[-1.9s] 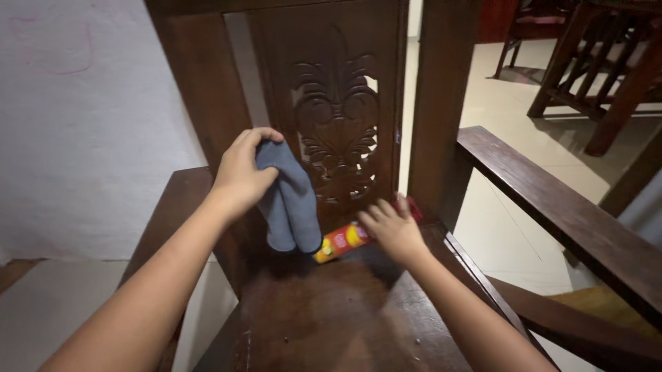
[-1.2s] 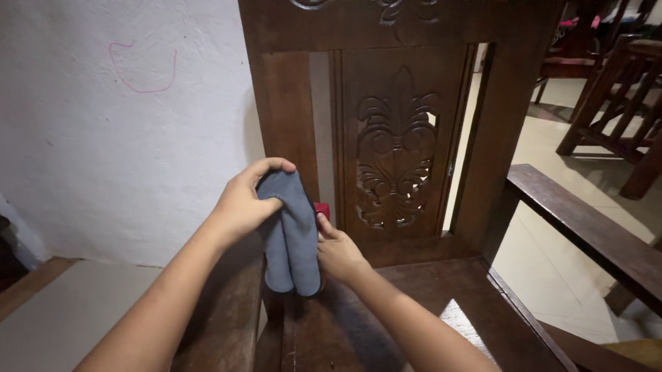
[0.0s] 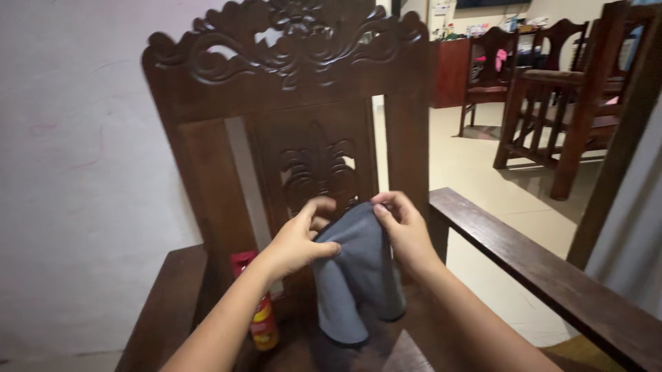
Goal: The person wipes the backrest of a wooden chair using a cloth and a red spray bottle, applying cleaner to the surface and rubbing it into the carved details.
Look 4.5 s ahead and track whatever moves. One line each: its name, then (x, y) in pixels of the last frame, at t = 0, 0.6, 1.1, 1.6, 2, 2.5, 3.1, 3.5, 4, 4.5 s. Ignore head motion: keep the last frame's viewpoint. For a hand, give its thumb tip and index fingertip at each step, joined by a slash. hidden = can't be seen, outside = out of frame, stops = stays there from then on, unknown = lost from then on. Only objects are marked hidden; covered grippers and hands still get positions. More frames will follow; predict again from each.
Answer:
gray-blue cleaning cloth: (357, 271) (363, 216) (354, 170) (347, 167) (351, 167) (351, 168) (347, 170) (364, 176) (362, 213) (363, 253)
left hand: (335, 252)/(335, 209) (367, 159)/(369, 148) (366, 107)/(375, 104) (358, 106)/(376, 104) (370, 110)/(375, 106) (372, 104)/(373, 103) (365, 101)/(372, 106) (365, 110)/(368, 113) (371, 154)/(371, 156) (375, 203)/(376, 203)
right hand: (373, 209)/(369, 203) (393, 179)/(397, 176) (383, 141)/(385, 135) (376, 127)/(380, 118) (380, 119)/(382, 116) (376, 114)/(381, 113) (372, 113)/(376, 116) (369, 122)/(373, 123) (376, 163)/(381, 166) (380, 209)/(386, 214)

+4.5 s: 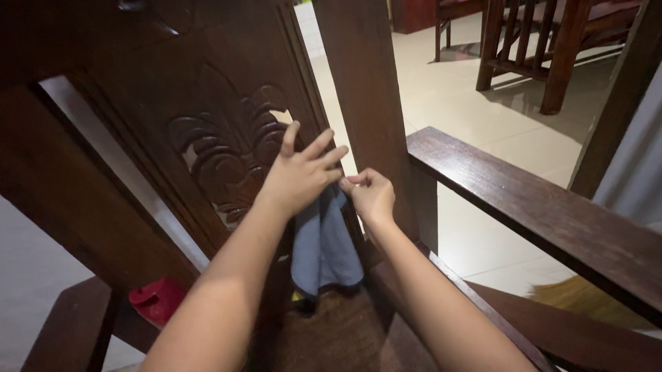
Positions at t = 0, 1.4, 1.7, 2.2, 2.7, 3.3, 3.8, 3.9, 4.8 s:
gray-blue cleaning cloth: (325, 243) (322, 256) (315, 205) (293, 142) (301, 151) (320, 233) (334, 290) (334, 294) (306, 228)
left hand: (329, 177)/(331, 176) (321, 197)/(334, 183) (301, 129)/(316, 120) (273, 33)/(290, 24) (277, 44)/(288, 27) (319, 162)/(325, 148) (341, 236)/(346, 223) (343, 244)/(349, 229) (256, 170)/(231, 96)
right hand: (341, 180)/(349, 186) (342, 194)/(354, 201) (324, 133)/(336, 141) (299, 51)/(311, 59) (298, 48)/(309, 58) (336, 162)/(342, 170) (355, 232)/(359, 238) (357, 240)/(360, 244) (301, 190)/(315, 129)

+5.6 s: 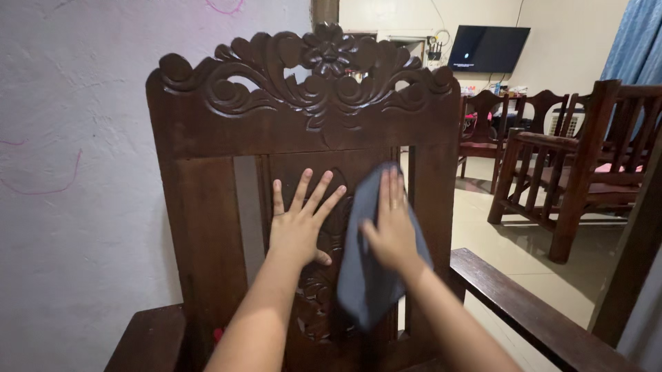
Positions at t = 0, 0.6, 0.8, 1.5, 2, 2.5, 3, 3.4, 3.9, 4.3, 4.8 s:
gray-blue cleaning cloth: (374, 253) (368, 285) (371, 334) (375, 356) outside outside outside outside outside outside outside
red spray can: (218, 337) (218, 337) (218, 337) (218, 337) (218, 337) (218, 337) (218, 337) (218, 337) outside outside outside
left hand: (323, 267)/(342, 186) (324, 265)/(342, 186) (323, 249)/(339, 185) (326, 234)/(340, 195) (325, 236)/(342, 198) (349, 338)/(354, 274) (322, 367)/(343, 315) (272, 370)/(298, 318) outside/(263, 313) outside/(251, 323) outside/(245, 323)
right hand: (363, 220)/(388, 172) (365, 237)/(387, 203) (369, 300)/(389, 268) (365, 328)/(388, 297) (364, 344)/(390, 313) outside/(389, 339) (375, 368)/(391, 325) (353, 369)/(370, 326) outside/(329, 341) outside/(293, 369) outside

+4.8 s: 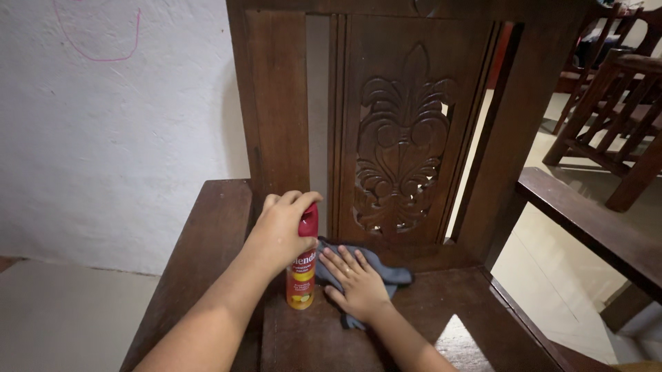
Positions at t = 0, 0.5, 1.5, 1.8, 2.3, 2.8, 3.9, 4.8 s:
gray-blue cleaning cloth: (362, 277) (373, 286) (403, 347) (398, 330) stops
red spray can: (302, 258) (303, 257) (343, 285) (365, 306) (384, 309) (421, 277) (392, 188) (417, 222)
left hand: (311, 245)/(320, 194) (313, 247)/(317, 200) (361, 269)/(361, 200) (394, 289)/(385, 206) (390, 258)/(376, 206) (341, 219)/(347, 174) (337, 218)/(344, 166) (335, 225)/(343, 175)
right hand: (325, 291)/(322, 255) (341, 290)/(337, 255) (364, 296)/(362, 273) (358, 298)/(392, 230) (377, 275)/(408, 228) (401, 257)/(429, 219) (378, 196)/(375, 154) (386, 206)/(384, 166)

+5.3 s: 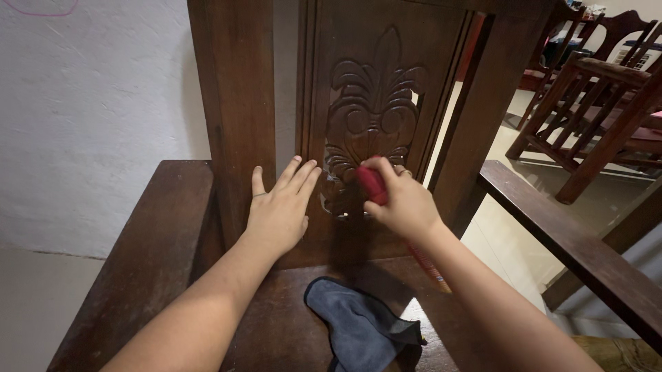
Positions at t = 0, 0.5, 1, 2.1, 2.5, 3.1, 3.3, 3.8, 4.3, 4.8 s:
gray-blue cleaning cloth: (360, 325) (360, 325) (360, 325) (348, 325) (300, 237) (290, 230) (292, 227) (296, 231) (311, 227) (302, 234)
red spray can: (398, 219) (391, 219) (426, 237) (431, 244) stops
left hand: (301, 218)/(316, 169) (301, 219)/(317, 170) (310, 226)/(327, 176) (330, 216)/(339, 184) (320, 163)/(316, 160) (311, 148)/(315, 134) (320, 144)/(317, 129) (320, 143)/(307, 112) (319, 154)/(295, 109) (326, 149)/(287, 103)
right hand: (367, 207)/(368, 163) (365, 214)/(364, 171) (415, 219)/(448, 195) (339, 273)/(333, 268) (332, 190)/(340, 165) (314, 181)/(333, 159) (319, 184)/(330, 151) (297, 169)/(331, 139) (279, 177)/(320, 151) (297, 180)/(332, 155)

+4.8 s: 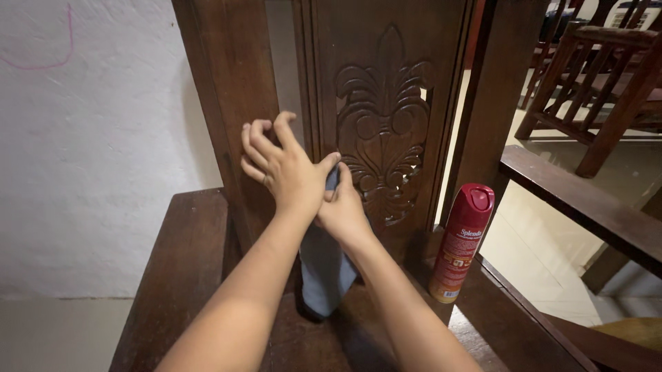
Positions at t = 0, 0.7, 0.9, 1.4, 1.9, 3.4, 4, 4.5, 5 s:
gray-blue cleaning cloth: (327, 253) (352, 242) (346, 244) (352, 244) (341, 249) (315, 265) (320, 268) (330, 266) (335, 266)
left hand: (336, 159)/(290, 119) (341, 162)/(296, 124) (339, 168)/(298, 127) (341, 175)/(304, 130) (338, 177)/(302, 131) (324, 185)/(305, 134) (324, 182)/(307, 135) (336, 191)/(321, 143) (339, 196)/(323, 148)
right hand: (311, 195)/(343, 163) (300, 197)/(346, 160) (312, 207)/(346, 167) (310, 211)/(346, 173) (333, 198)/(342, 174) (328, 221)/(344, 179) (329, 220)/(352, 182) (349, 217)/(355, 184) (351, 221)/(357, 182)

